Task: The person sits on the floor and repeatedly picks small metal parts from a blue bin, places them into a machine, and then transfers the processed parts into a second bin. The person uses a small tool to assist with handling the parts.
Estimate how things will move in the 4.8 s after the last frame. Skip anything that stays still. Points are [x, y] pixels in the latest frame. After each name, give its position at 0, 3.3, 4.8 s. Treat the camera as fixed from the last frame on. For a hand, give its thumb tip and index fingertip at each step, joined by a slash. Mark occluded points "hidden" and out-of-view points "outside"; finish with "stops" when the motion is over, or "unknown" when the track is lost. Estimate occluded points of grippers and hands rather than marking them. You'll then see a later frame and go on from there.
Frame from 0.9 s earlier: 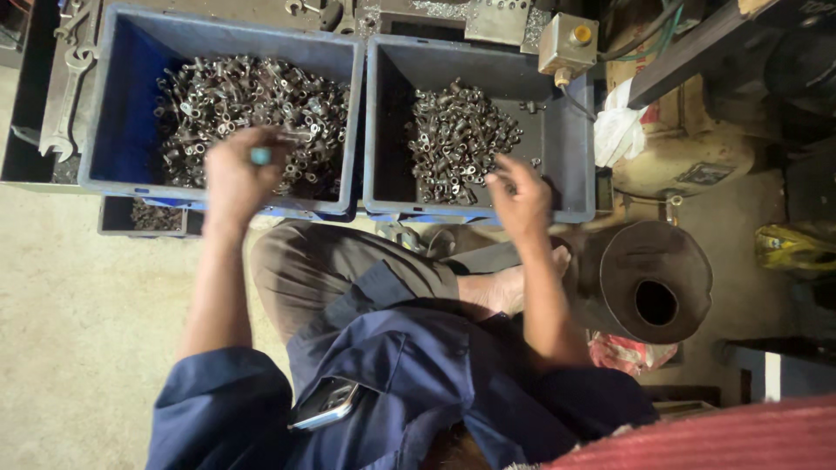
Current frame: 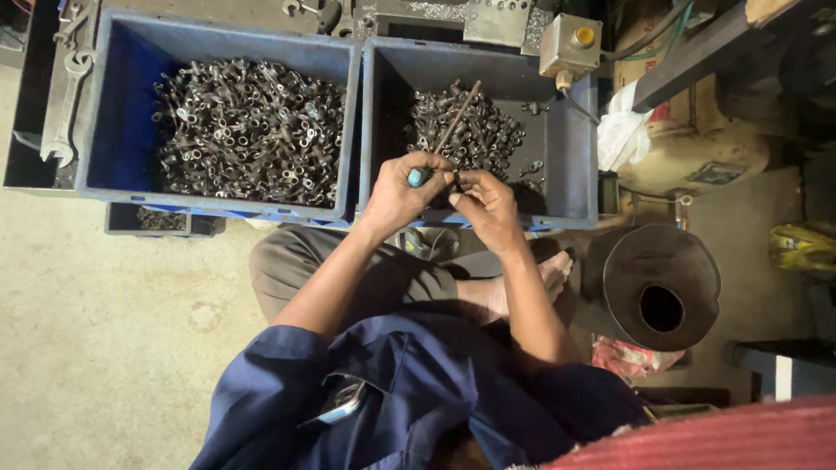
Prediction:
thin metal tool with teal handle: [423, 168] [408, 169] [282, 130]
left hand: [449, 176]/[447, 169] [404, 176]/[413, 150] [291, 133]/[288, 126]
right hand: [454, 198]/[455, 180] outside [522, 170]/[535, 153]

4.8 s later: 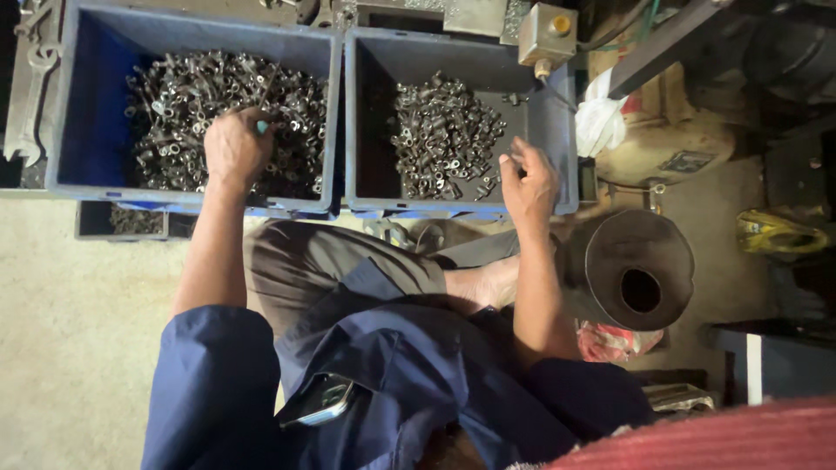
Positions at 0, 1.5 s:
thin metal tool with teal handle: [263, 123] [395, 166]
left hand: [272, 126]/[269, 119] [400, 164]/[412, 143]
right hand: [504, 158]/[516, 141] [521, 148]/[522, 133]

